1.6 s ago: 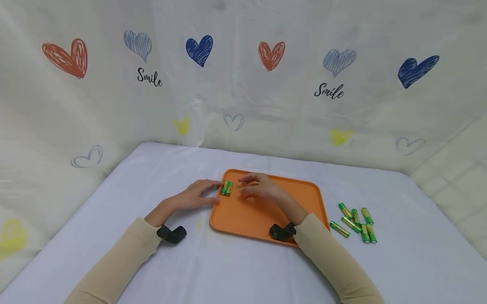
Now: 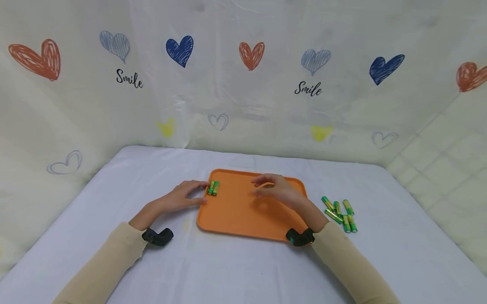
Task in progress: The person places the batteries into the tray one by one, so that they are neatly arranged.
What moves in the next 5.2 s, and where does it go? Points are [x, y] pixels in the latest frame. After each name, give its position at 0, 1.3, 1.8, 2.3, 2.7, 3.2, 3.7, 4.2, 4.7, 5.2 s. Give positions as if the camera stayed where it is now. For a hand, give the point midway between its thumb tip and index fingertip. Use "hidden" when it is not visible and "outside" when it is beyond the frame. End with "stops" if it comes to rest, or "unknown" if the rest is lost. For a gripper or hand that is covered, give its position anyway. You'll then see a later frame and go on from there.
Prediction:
right hand: [260, 188] [293, 199] [306, 203] [319, 211] [326, 214] [330, 217] [326, 222] [325, 223] [326, 223] [324, 216]

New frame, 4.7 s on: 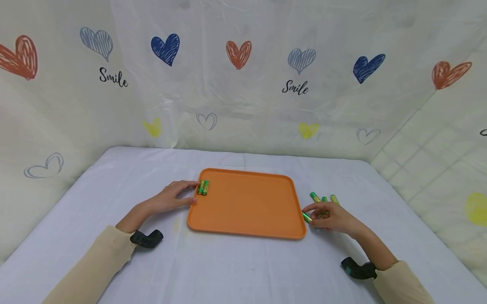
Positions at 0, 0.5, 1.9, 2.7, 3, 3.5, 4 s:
green and yellow battery: [309, 220] [306, 213] [268, 195] [249, 186] [242, 184] [234, 182] [225, 183]
right hand: [314, 219] [312, 212] [275, 195] [255, 186] [248, 183] [240, 181] [231, 181]

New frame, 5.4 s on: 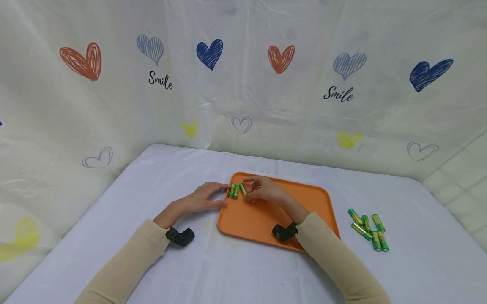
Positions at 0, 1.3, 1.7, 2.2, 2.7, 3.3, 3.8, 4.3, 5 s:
right hand: [250, 190] [247, 191] [247, 191] [250, 190] [259, 192] [268, 196] [283, 199] [295, 203] [316, 208]

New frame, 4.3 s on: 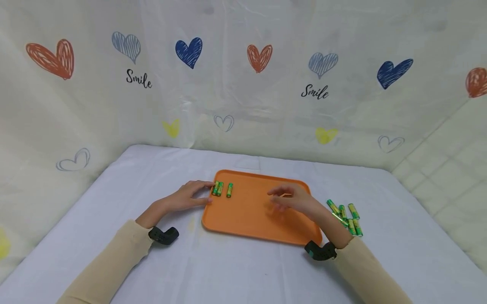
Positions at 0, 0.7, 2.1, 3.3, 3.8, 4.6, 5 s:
green and yellow battery: [339, 219] [339, 219] [339, 219] [338, 222] [338, 223] [332, 217] [323, 214]
right hand: [277, 197] [296, 201] [341, 210] [340, 220] [339, 220] [334, 214] [326, 210]

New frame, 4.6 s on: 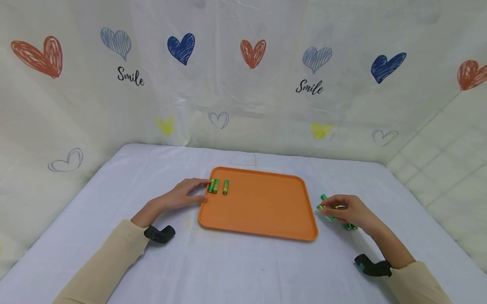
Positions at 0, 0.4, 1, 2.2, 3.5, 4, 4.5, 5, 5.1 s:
green and yellow battery: [326, 213] [318, 209] [306, 203] [279, 190] [253, 182] [244, 184] [236, 185] [232, 186] [228, 187]
right hand: [328, 209] [321, 206] [309, 199] [282, 187] [256, 180] [247, 181] [240, 182] [236, 182] [235, 183]

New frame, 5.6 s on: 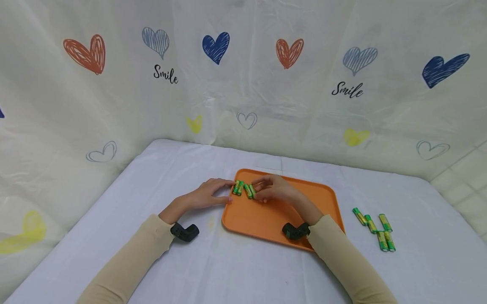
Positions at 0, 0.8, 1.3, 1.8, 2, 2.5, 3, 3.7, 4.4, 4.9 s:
right hand: [260, 190] [257, 191] [256, 193] [254, 192] [254, 191] [255, 190] [259, 190] [270, 194] [290, 198] [307, 199]

